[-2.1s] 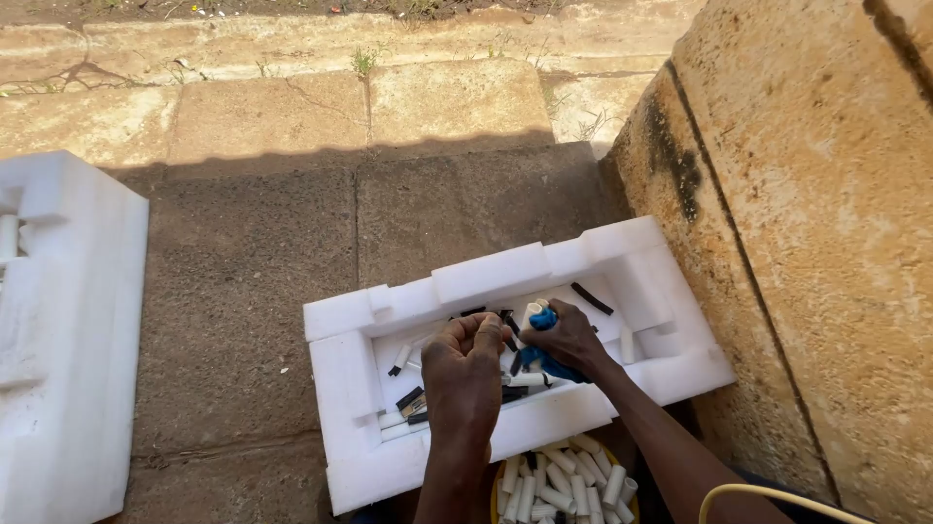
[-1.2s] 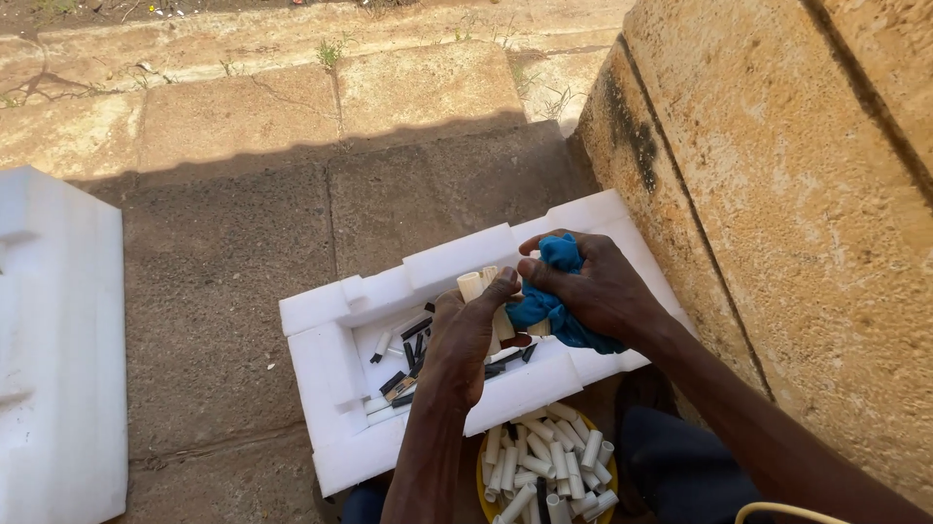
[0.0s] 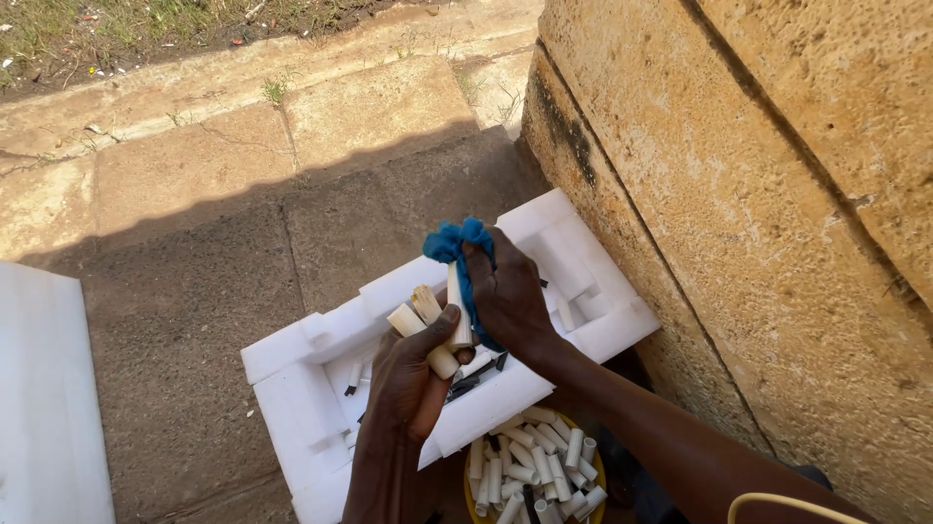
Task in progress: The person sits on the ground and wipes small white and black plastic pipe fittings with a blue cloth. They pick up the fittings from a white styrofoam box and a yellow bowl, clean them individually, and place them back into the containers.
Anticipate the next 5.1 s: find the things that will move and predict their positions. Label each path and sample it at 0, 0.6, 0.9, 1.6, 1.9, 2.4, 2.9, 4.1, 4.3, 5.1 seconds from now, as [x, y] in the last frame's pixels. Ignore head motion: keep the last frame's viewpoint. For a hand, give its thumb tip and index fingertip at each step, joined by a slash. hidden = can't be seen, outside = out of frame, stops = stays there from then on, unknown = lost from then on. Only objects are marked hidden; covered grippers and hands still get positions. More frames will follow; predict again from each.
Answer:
blue cloth: [462, 255] [466, 285] [464, 305] [464, 316] [452, 312] [471, 355] [553, 468] [504, 270] [491, 290] [483, 331]
white plastic tube: [458, 303] [436, 281] [445, 268] [440, 328] [443, 340] [404, 305] [516, 456] hidden hidden hidden
slit cream plastic tube: [427, 304] [408, 305] [403, 301] [391, 311] [405, 306] [361, 307] [337, 314] [503, 294] [477, 291] [448, 323]
cream plastic tube: [423, 341] [416, 338] [408, 335] [381, 326] [393, 322] [359, 323] [347, 325] [462, 333] [434, 326] [397, 309]
left hand: [454, 310]/[458, 287] [436, 296]/[433, 280] [427, 290]/[427, 288] [421, 302]/[425, 307] [434, 296]/[435, 311] [401, 284]/[398, 295] [362, 292]/[371, 292] [497, 305]/[507, 303] [466, 295]/[473, 296] [429, 281]/[432, 292]
right hand: [469, 238]/[458, 248] [431, 250]/[462, 234] [416, 274]/[450, 297] [412, 302]/[438, 303] [429, 264]/[444, 301] [435, 321]/[448, 344] [529, 464]/[552, 455] [505, 217]/[511, 261] [494, 235]/[486, 277] [423, 276]/[445, 315]

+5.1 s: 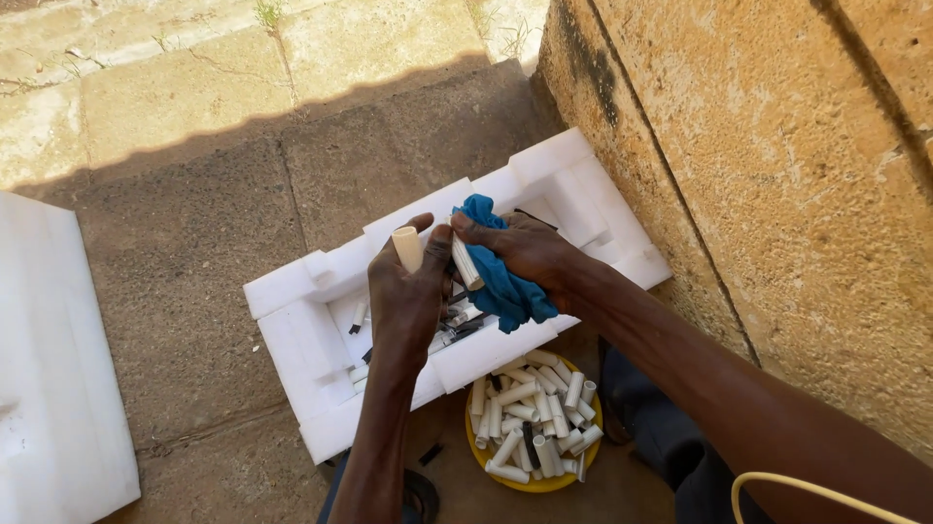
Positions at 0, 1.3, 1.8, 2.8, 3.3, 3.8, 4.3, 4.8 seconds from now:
blue cloth: [499, 274] [501, 227] [514, 224] [423, 263] [468, 279] [480, 249] [417, 301] [443, 303]
slit cream plastic tube: [465, 262] [515, 410] [505, 408] stops
cream plastic tube: [408, 249] [499, 415] [478, 324] [442, 314] [425, 309] [438, 294] [425, 290] [413, 285]
left hand: [443, 220]/[444, 233] [514, 420]/[508, 414] [468, 284]/[487, 306] [399, 256]/[399, 246] [427, 249]/[431, 230] [444, 235]/[430, 232] [402, 257]/[401, 243] [417, 252]/[419, 237]
right hand: [438, 213]/[459, 257] [485, 191]/[499, 226] [500, 185]/[483, 183] [416, 285]/[405, 258] [427, 235]/[433, 259] [444, 217]/[447, 220] [411, 280]/[408, 257] [426, 269]/[422, 256]

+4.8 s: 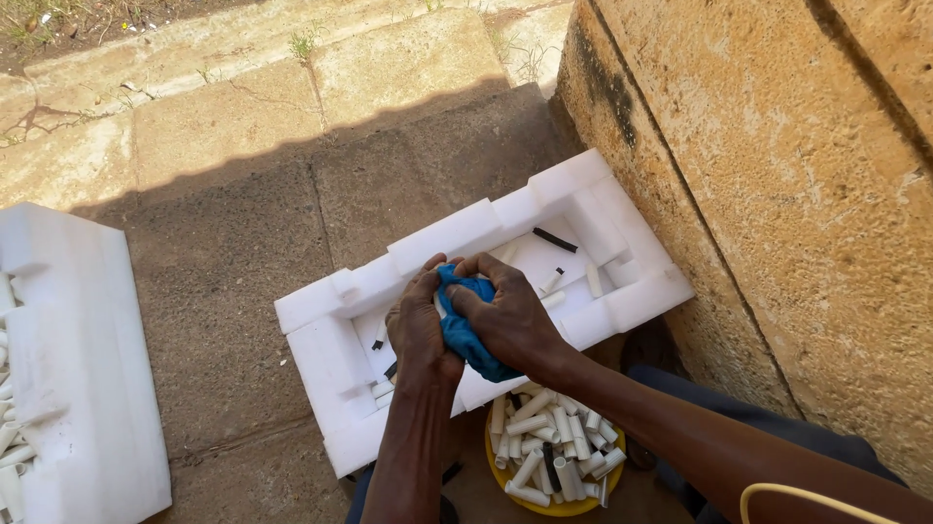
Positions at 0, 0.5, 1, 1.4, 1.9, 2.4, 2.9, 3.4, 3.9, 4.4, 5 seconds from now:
blue cloth: [466, 320] [469, 345] [508, 364] [547, 399] [568, 475] [528, 375] [526, 313] [533, 281] [569, 252] [507, 271] [437, 286]
cream plastic tube: [439, 303] [434, 307] [429, 312] [508, 333] [567, 414] [558, 406] stops
white plastic tube: hidden hidden hidden [488, 334] [488, 334] [488, 334] [481, 304] [472, 266] [475, 278] [481, 299] [426, 308]
left hand: [442, 270]/[444, 256] [438, 266]/[462, 266] [414, 277]/[411, 262] [450, 270]/[454, 252] [448, 261]/[465, 258] [407, 265]/[417, 254] [427, 266]/[439, 259] [491, 264]/[479, 242] [471, 266]/[485, 259] [479, 276]/[491, 265] [425, 276]/[426, 248]
right hand: [451, 287]/[447, 274] [437, 318]/[426, 307] [439, 325]/[447, 331] [500, 358]/[515, 379] [556, 424]/[577, 439] [507, 341]/[521, 357] [480, 329]/[487, 333] [476, 218]/[473, 244] [558, 184]/[545, 204] [493, 207]/[506, 228] [432, 292]/[433, 271]

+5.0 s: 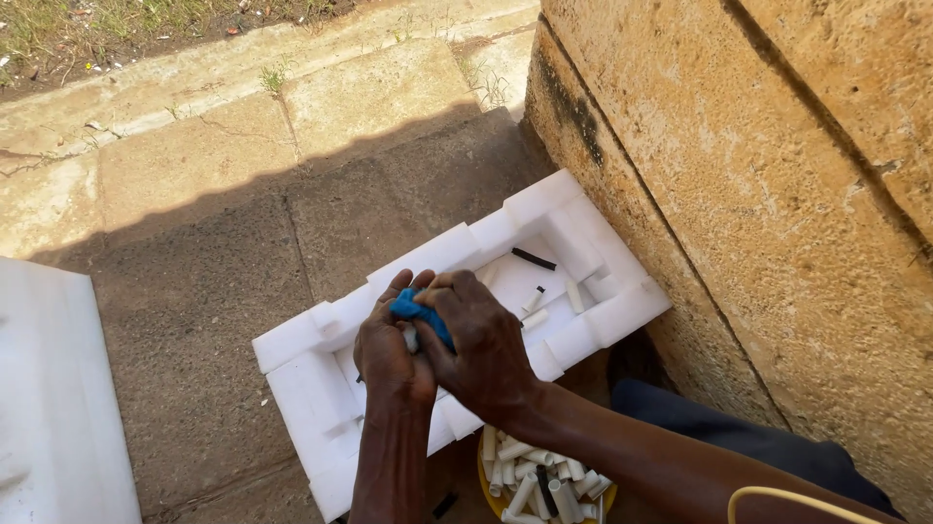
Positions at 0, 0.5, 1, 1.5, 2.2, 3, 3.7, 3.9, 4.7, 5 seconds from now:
blue cloth: [420, 314] [476, 279] [438, 292] [417, 320] [480, 274] [486, 255] [569, 227] [568, 228] [566, 316] [556, 327]
white plastic tube: [410, 336] [442, 315] [418, 324] [423, 286] [460, 319] [523, 467] hidden hidden hidden hidden
left hand: [408, 304]/[407, 275] [445, 296]/[445, 274] [412, 292]/[419, 274] [404, 290]/[423, 271] [465, 295]/[470, 294] [554, 471]/[536, 471] [525, 353]/[520, 356] [462, 326]/[466, 333] [452, 286]/[460, 293] [446, 289]/[456, 296]
right hand: [415, 321]/[415, 300] [467, 239]/[467, 234] [424, 299]/[422, 279] [403, 333]/[397, 313] [469, 245]/[474, 228] [472, 225]/[478, 214] [555, 160]/[581, 189] [552, 181]/[559, 181] [554, 287]/[563, 290] [542, 304]/[551, 305]

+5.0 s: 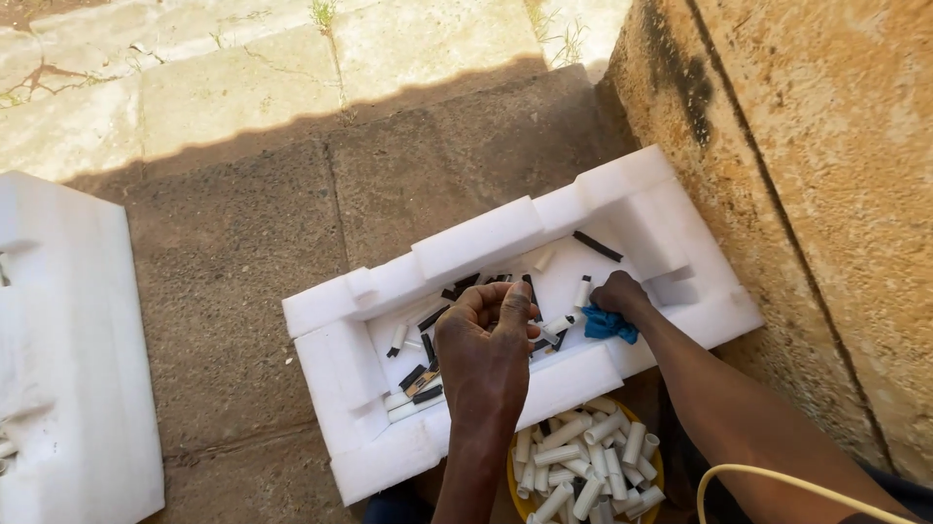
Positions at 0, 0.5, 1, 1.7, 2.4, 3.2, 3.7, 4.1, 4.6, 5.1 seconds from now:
blue cloth: [608, 325] [578, 276] [582, 350] [522, 262] [470, 303] [480, 329] [429, 377] [440, 361] [446, 339] [419, 351]
short white plastic tube: hidden [535, 240] [515, 310] [504, 320] [438, 299] [440, 356] [400, 372] [411, 399] [424, 387] [390, 341]
left hand: [522, 284]/[529, 293] [494, 266]/[488, 262] [500, 264]/[506, 252] [500, 262]/[500, 260] [439, 271]/[451, 268] [454, 298]/[444, 277] [396, 351]/[398, 315] [412, 351]/[416, 307] [412, 318]/[422, 307] [375, 315]/[389, 313]
right hand: [596, 297]/[605, 299] [532, 228]/[550, 244] [556, 258]/[565, 284] [516, 278]/[507, 245] [460, 335]/[452, 297] [479, 340]/[460, 308] [407, 394]/[411, 344] [415, 353]/[413, 321] [426, 346]/[427, 314] [392, 378]/[396, 338]

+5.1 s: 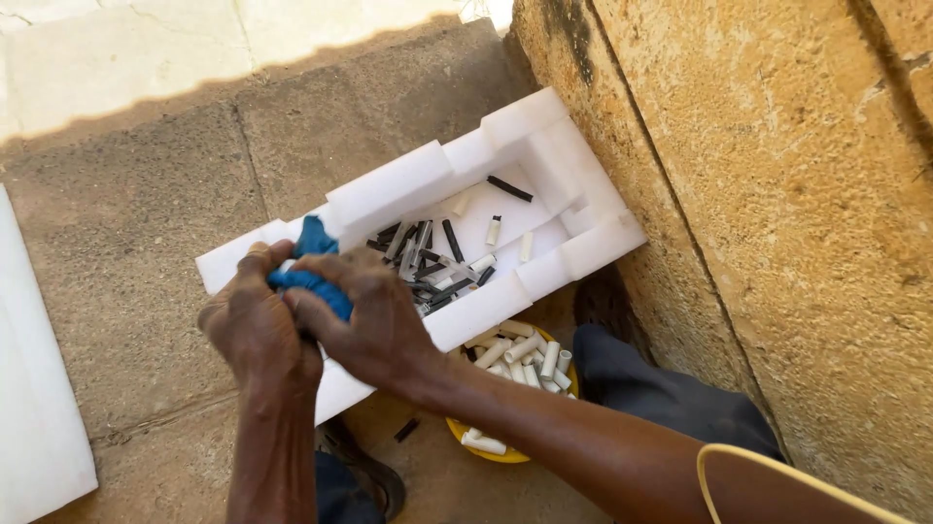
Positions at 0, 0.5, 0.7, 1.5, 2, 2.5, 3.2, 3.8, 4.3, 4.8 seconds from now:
blue cloth: [313, 274] [293, 301] [334, 288] [452, 211] [477, 187] [513, 163] [483, 182] [380, 264] [349, 260] [340, 268]
short white plastic tube: [287, 269] [264, 292] [309, 323] [489, 385] hidden hidden hidden hidden hidden hidden
small white plastic tube: [483, 263] [483, 263] [483, 263] hidden hidden hidden [425, 262] [285, 266] [304, 264] [319, 263]
left hand: [269, 247]/[286, 246] [248, 261]/[259, 263] [307, 271]/[297, 271] [492, 388]/[486, 371] [422, 286]/[435, 290] [486, 278]/[486, 282] [435, 275]/[431, 265] [305, 262]/[285, 245] [306, 239]/[318, 247] [307, 248]/[317, 254]
right hand: [286, 296]/[292, 266] [270, 329]/[255, 295] [315, 283]/[310, 252] [446, 170]/[441, 158] [471, 146]/[462, 139] [513, 126]/[504, 116] [469, 146]/[469, 136] [359, 224]/[365, 215] [321, 265]/[336, 241] [319, 292]/[322, 263]

